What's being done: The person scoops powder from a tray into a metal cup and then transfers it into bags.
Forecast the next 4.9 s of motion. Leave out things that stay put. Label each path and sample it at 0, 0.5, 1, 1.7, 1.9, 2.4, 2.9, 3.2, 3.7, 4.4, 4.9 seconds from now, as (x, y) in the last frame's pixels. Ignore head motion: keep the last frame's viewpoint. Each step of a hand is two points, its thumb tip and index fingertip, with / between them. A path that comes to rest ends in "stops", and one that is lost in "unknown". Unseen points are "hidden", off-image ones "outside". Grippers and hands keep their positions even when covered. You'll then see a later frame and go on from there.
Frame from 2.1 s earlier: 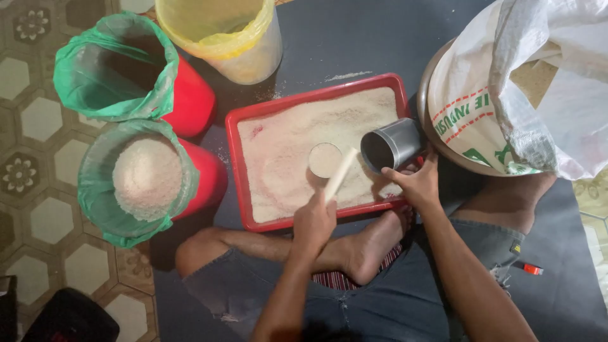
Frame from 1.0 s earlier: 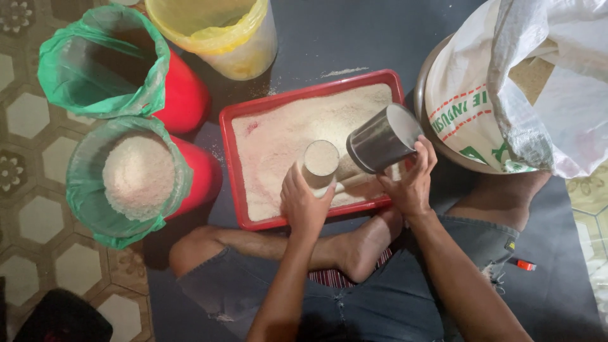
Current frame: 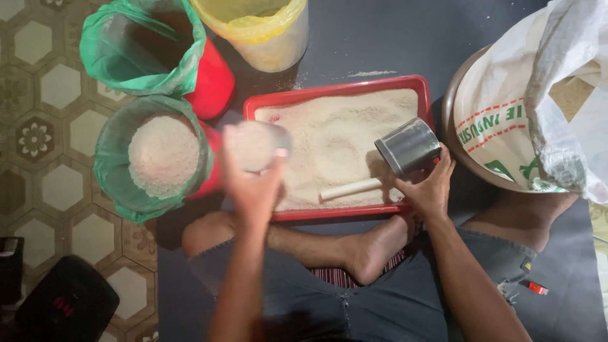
small metal can: (258, 146) (165, 146) (157, 150) (157, 151) stops
left hand: (279, 153)/(229, 127) (152, 139)/(115, 134) (131, 148)/(121, 145) (128, 150)/(128, 146) (123, 151)/(124, 147) (118, 152)/(123, 143) (118, 152)/(124, 141) (117, 154)/(127, 140) stops

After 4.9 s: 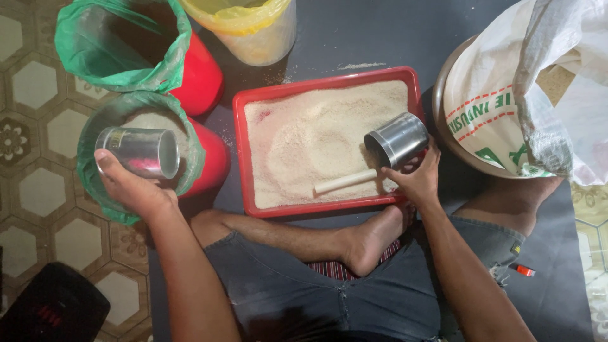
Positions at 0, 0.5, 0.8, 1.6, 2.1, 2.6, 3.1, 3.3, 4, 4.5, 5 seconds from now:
small metal can: (140, 153) (140, 152) (138, 152) (141, 151) (216, 151) (290, 163) (319, 155) (331, 152) (297, 139) (323, 137) (325, 150)
large steel mug: (396, 141) (396, 141) (396, 140) (397, 140) (397, 140) (396, 134) (362, 142) (380, 135) (355, 124) (373, 131) (404, 141)
left hand: (99, 156)/(111, 141) (96, 157)/(114, 140) (94, 158)/(115, 141) (98, 155)/(122, 142) (193, 150)/(187, 150) (312, 170)/(271, 145) (332, 159)/(293, 143) (343, 150)/(300, 138) (313, 146)/(272, 123) (340, 145)/(290, 120) (330, 170)/(304, 139)
right hand: (384, 170)/(432, 134) (385, 169)/(432, 135) (384, 169)/(434, 134) (384, 169)/(434, 134) (382, 171)/(434, 134) (379, 166)/(427, 128) (346, 169)/(391, 139) (365, 156)/(410, 136) (341, 153)/(383, 121) (379, 145)/(384, 149) (412, 158)/(412, 161)

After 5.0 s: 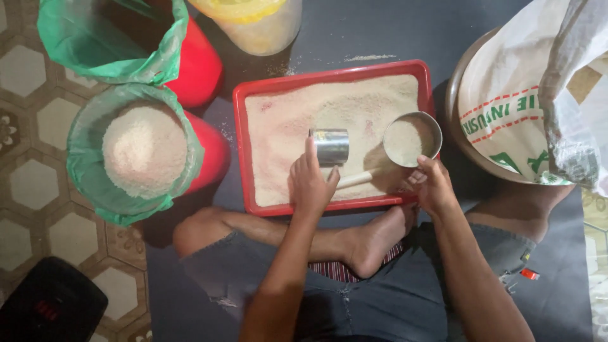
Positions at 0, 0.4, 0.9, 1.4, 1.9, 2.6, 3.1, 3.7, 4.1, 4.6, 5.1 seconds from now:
small metal can: (330, 147) (329, 147) (329, 147) (329, 147) (333, 146) (341, 145) stops
large steel mug: (412, 140) (412, 145) (402, 147) (404, 145) (407, 146) (405, 133) (401, 119) (394, 113) stops
left hand: (336, 169)/(309, 137) (202, 148)/(154, 145) (207, 180)/(195, 190) (212, 169)/(180, 166) (333, 151)/(319, 151) (352, 165)/(335, 157) (353, 159)/(338, 151) (352, 164)/(336, 144) (310, 163)/(290, 149) (311, 172)/(294, 160) (311, 172)/(296, 163)
right hand: (420, 157)/(419, 159) (420, 163)/(420, 165) (408, 163)/(411, 159) (413, 161)/(415, 157) (414, 163)/(417, 161) (407, 155)/(435, 136) (382, 151)/(441, 120) (374, 151)/(435, 117) (371, 148)/(437, 113) (370, 148)/(436, 108) (372, 149)/(436, 105)

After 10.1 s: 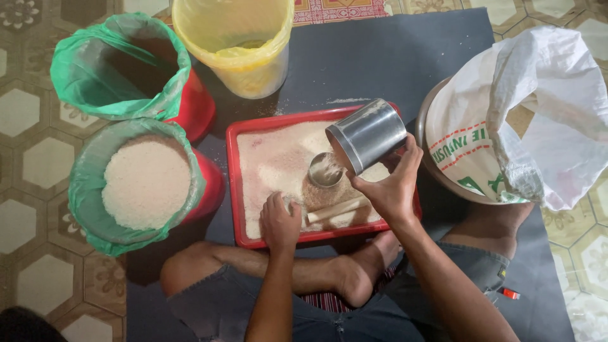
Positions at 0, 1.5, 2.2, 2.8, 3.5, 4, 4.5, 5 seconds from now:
right hand: (349, 176)/(408, 133) (346, 175)/(409, 131) (347, 175)/(410, 128) (348, 177)/(410, 129) (347, 176)/(411, 127) (348, 176)/(414, 127) stops

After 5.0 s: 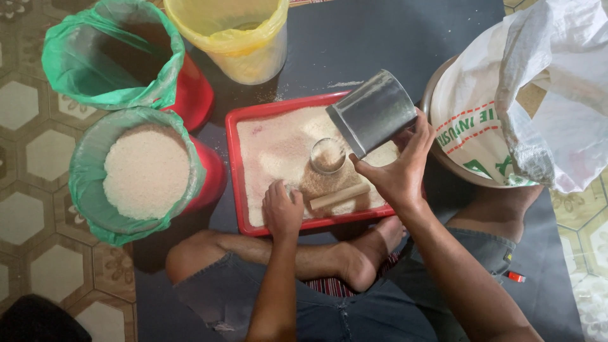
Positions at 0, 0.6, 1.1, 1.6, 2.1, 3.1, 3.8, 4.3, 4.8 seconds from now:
large steel mug: (372, 113) (369, 114) (364, 119) (383, 136) (396, 154) stops
white leveling stick: (339, 197) (339, 197) (339, 197) (339, 197) (347, 197) (343, 169) (340, 162) (337, 158) (328, 153)
left hand: (292, 191)/(284, 183) (292, 192)/(285, 183) (292, 193)/(284, 183) (292, 191)/(285, 184) (329, 210)/(326, 194) (316, 184)/(312, 169) (314, 179)/(307, 168) (310, 175)/(303, 163) (304, 172)/(297, 162)
right hand: (351, 158)/(421, 105) (350, 160)/(416, 104) (352, 162)/(410, 108) (373, 173)/(428, 132) (391, 172)/(422, 156) (393, 174)/(419, 156) stops

